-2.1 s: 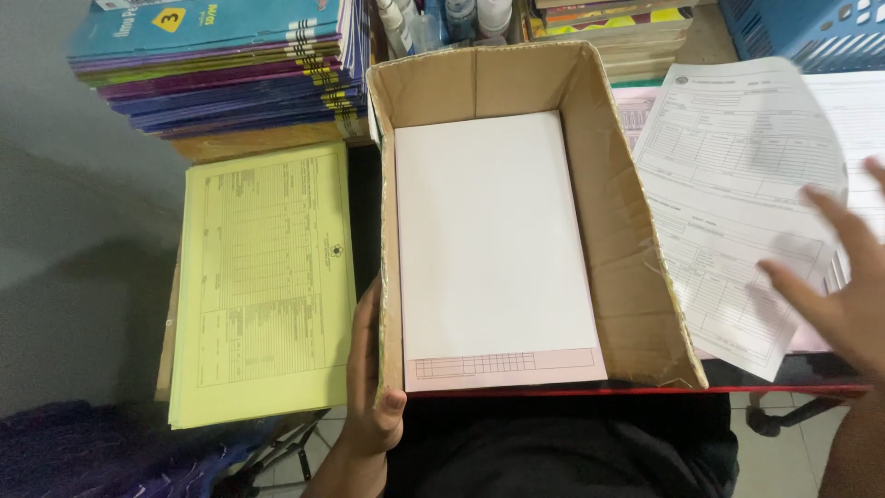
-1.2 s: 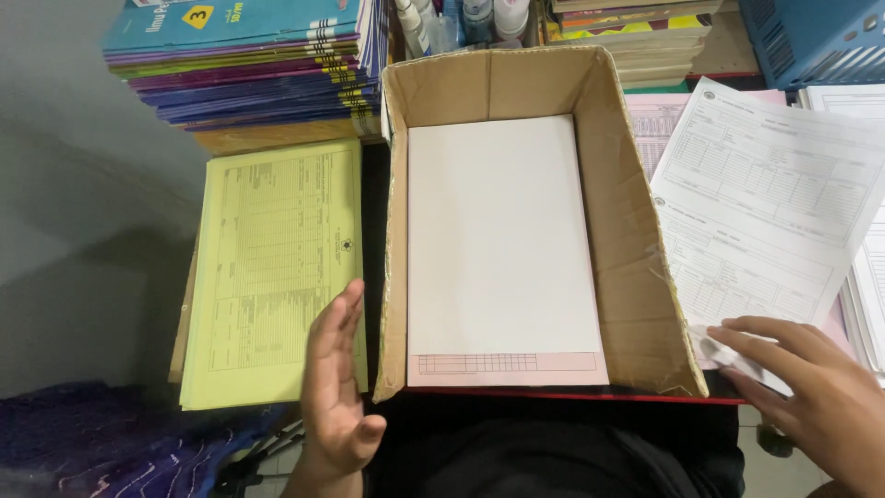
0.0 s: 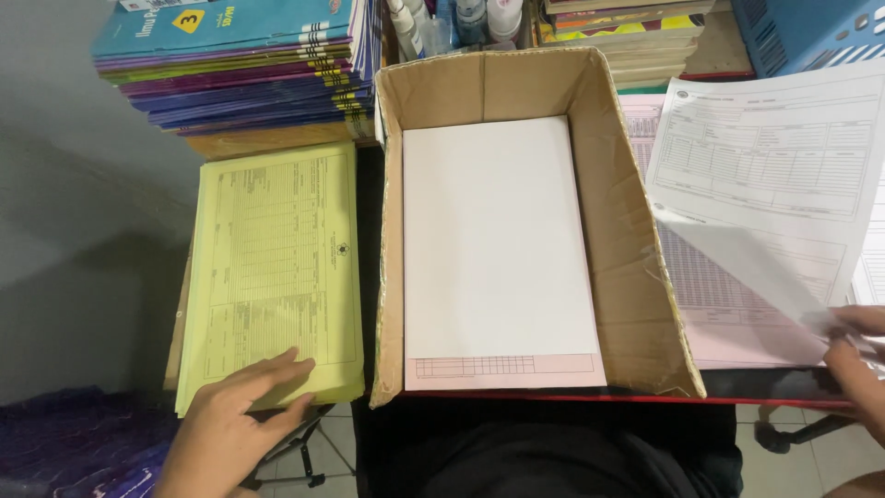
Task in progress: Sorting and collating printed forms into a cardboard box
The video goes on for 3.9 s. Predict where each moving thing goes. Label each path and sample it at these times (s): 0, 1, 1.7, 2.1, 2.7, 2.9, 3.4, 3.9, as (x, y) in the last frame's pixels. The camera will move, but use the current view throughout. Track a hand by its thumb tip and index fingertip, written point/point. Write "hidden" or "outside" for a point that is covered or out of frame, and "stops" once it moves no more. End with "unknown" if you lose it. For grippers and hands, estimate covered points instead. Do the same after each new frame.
white printed form: (767, 208) (722, 238) (710, 216) (718, 213) (717, 220) (718, 220) (716, 216) (711, 213)
pink printed form: (712, 297) (712, 297) (712, 297) (712, 297) (712, 297) (723, 331) (718, 289) (701, 302)
left hand: (308, 408)/(312, 366) (303, 363)/(307, 342) (295, 370)/(296, 347) (287, 371)/(287, 349) (283, 369)/(283, 348) (282, 370)/(283, 348) (286, 366)/(286, 349) (275, 347)/(260, 330)
right hand: (830, 336)/(827, 314) (763, 370)/(762, 338) (803, 327)/(787, 314) (730, 376)/(714, 346) (751, 348)/(744, 345) (770, 339)/(772, 338) (742, 311)/(745, 312) (731, 319)/(736, 336)

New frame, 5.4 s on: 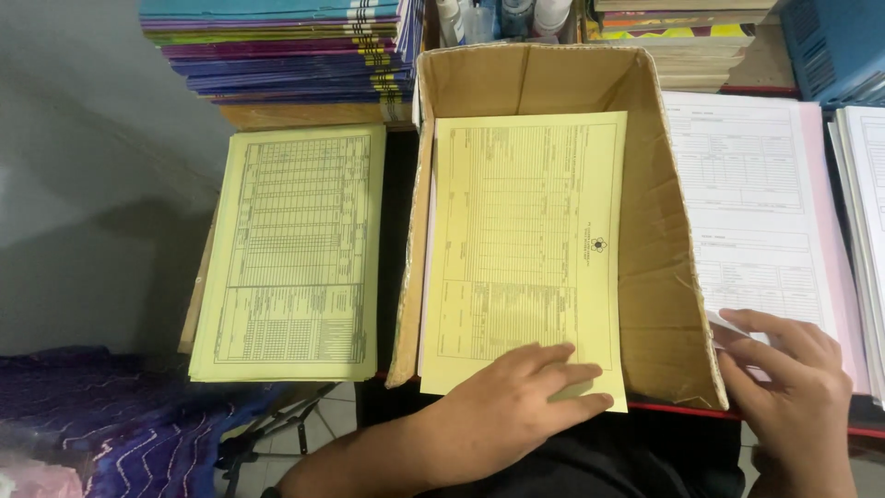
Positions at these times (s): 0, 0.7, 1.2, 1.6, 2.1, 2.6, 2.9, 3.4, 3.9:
white printed form: (740, 225) (746, 222) (783, 193) (565, 240) (518, 243) stops
pink printed form: (727, 335) (733, 295) (792, 270) (702, 222) (610, 322) hidden hidden hidden hidden
left hand: (563, 418)/(603, 397) (538, 399)/(537, 307) (494, 462)/(503, 442) (393, 357)/(383, 298) (395, 355)/(389, 284) (398, 382)/(388, 283) (407, 390)/(397, 281) (437, 369)/(414, 277) (421, 347)/(396, 285)
right hand: (728, 342)/(721, 350) (789, 356)/(766, 322) (799, 393)/(826, 402) (584, 428)/(597, 445) (510, 398)/(502, 375) (520, 382)/(484, 350) (511, 416)/(498, 375) (699, 406)/(686, 299) (746, 364)/(719, 331)

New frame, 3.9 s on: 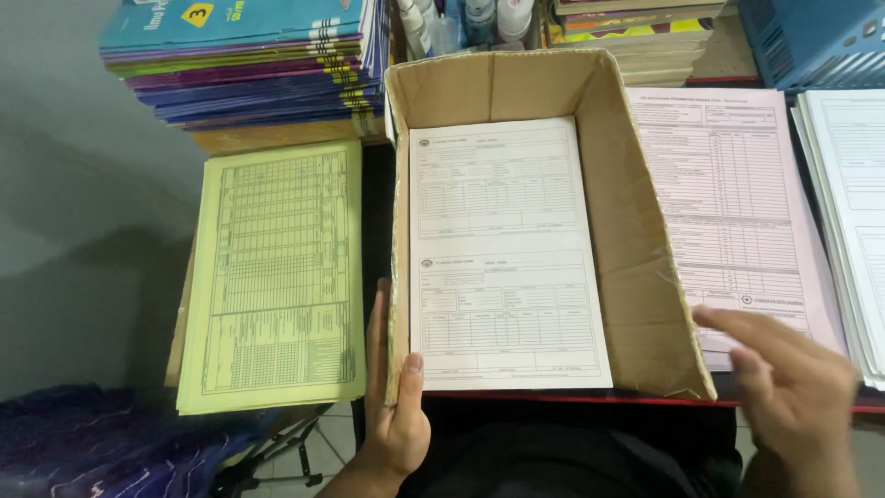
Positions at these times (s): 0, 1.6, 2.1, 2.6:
left hand: (411, 358)/(381, 297) (308, 339)/(282, 289) (300, 338)/(290, 294) (297, 337)/(295, 300)

